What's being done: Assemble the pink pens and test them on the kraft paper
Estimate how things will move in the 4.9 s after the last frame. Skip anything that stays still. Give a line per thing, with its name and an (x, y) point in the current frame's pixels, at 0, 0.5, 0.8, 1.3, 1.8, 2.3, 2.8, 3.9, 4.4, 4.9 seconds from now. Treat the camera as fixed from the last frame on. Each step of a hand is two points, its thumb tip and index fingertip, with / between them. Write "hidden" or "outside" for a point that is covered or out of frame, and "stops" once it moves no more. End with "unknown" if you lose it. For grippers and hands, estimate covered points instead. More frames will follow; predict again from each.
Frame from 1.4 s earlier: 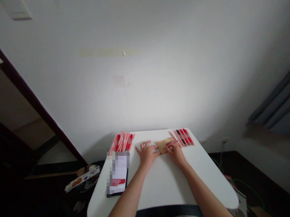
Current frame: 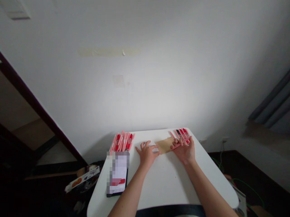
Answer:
kraft paper: (165, 145) (165, 145) (165, 145) (159, 139) (155, 138) stops
pink pen: (181, 142) (180, 142) (179, 142) (179, 139) (179, 140) (173, 136) (170, 139) (175, 138) stops
left hand: (159, 153)/(158, 147) (159, 153)/(158, 147) (159, 153)/(158, 147) (154, 147)/(151, 141) (147, 144)/(147, 139) (158, 146)/(158, 142) (166, 145)/(166, 141) (176, 142)/(174, 140) (177, 140)/(175, 139) (176, 138)/(175, 136)
right hand: (191, 138)/(180, 145) (189, 137)/(179, 145) (184, 135)/(176, 140) (182, 136)/(175, 136) (177, 139)/(175, 136) (175, 140)/(174, 138) (173, 142)/(174, 142) (182, 141)/(180, 143) stops

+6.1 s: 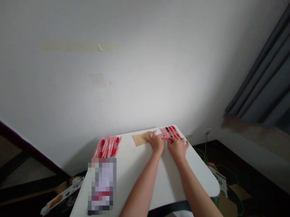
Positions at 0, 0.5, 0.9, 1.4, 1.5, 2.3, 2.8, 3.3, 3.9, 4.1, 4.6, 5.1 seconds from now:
pink pen barrel: hidden hidden hidden hidden hidden hidden hidden hidden hidden hidden (119, 142) (128, 140)
left hand: (165, 137)/(163, 135) (164, 137)/(163, 135) (159, 138)/(158, 136) (147, 146)/(146, 141) (147, 147)/(146, 143) (144, 147)/(142, 143) (133, 144)/(132, 144) (129, 145)/(126, 142) (130, 145)/(128, 143) (126, 144)/(127, 142) (124, 142)/(125, 141) (132, 140)/(136, 135)
right hand: (170, 140)/(170, 140) (169, 140)/(170, 140) (169, 140)/(167, 139) (156, 147)/(152, 141) (154, 149)/(150, 142) (152, 151)/(149, 146) (151, 150)/(147, 146) (149, 151)/(144, 147) (150, 151)/(145, 147) (150, 150)/(146, 147) (151, 150)/(146, 148) (152, 148)/(148, 146)

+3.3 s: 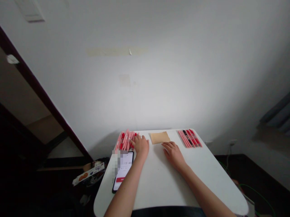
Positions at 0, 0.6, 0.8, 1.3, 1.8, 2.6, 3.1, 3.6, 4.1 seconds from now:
pink pen barrel: hidden hidden hidden (138, 136) (146, 135) (165, 144) (169, 142) stops
left hand: (147, 140)/(144, 137) (148, 140)/(145, 138) (144, 139)/(144, 137) (142, 136)/(143, 136) (150, 136)/(154, 132) (163, 145)/(167, 144) (159, 145)/(160, 141) (158, 143)/(158, 141) (156, 143)/(157, 142)
right hand: (166, 149)/(161, 145) (166, 149)/(162, 145) (167, 149)/(163, 145) (167, 149)/(163, 146) (169, 147)/(165, 144) (170, 144)/(168, 143) (176, 141)/(173, 141) stops

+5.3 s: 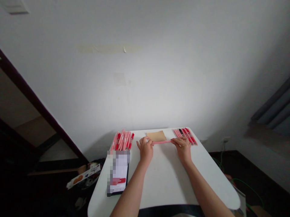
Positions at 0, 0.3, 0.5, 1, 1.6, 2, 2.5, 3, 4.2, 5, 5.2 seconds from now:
pink pen barrel: (166, 142) (166, 141) (166, 141) (166, 142) (167, 142) (167, 141) (167, 142) (167, 142) (167, 141) (173, 139) (174, 138)
left hand: (152, 143)/(154, 145) (154, 143)/(154, 141) (154, 143)/(155, 143) (155, 144)/(155, 141) (155, 144)/(155, 141) (154, 143)/(154, 143) (154, 144)/(155, 143) (155, 143)/(154, 141) (155, 144)/(155, 142) (150, 141)/(151, 141) (149, 141)/(149, 141)
right hand: (173, 139)/(171, 140) (174, 140)/(172, 139) (174, 139)/(172, 139) (175, 140)/(172, 139) (175, 140)/(173, 139) (175, 140)/(173, 139) (175, 140)/(172, 139) (175, 140)/(173, 139) (174, 140)/(173, 139) (176, 139)/(175, 138) (178, 139)/(177, 137)

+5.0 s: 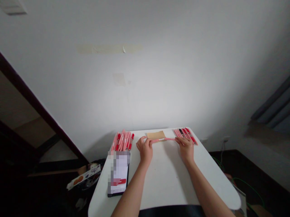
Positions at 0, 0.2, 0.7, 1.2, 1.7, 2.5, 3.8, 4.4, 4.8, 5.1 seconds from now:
pink pen barrel: (173, 139) (174, 138) (174, 138) (174, 139) (174, 138) (170, 141) (166, 144) stops
left hand: (151, 142)/(152, 141) (150, 141)/(150, 141) (149, 142)/(149, 142) (152, 145)/(152, 145) (152, 145)/(150, 144) (159, 147)/(158, 143) (158, 148)/(159, 146) (156, 145)/(155, 146) stops
right hand: (177, 139)/(175, 138) (178, 139)/(177, 137) (178, 139)/(177, 138) (177, 139)/(176, 138) (176, 139)/(175, 138) (174, 140)/(172, 140) stops

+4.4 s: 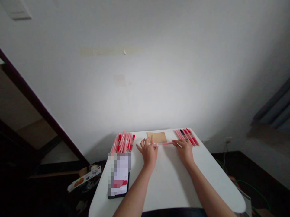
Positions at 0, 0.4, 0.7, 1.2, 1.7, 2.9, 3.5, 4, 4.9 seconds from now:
pink pen barrel: (168, 143) (168, 143) (168, 144) (168, 145) (167, 146) (168, 145) (170, 144) (169, 147) (167, 150)
right hand: (174, 141)/(173, 141) (174, 141)/(172, 142) (174, 141)/(172, 142) (174, 142)/(172, 142) (172, 143)/(170, 143) (174, 142)/(172, 140) (175, 143)/(172, 141) (175, 144)/(171, 143) (168, 147)/(166, 145)

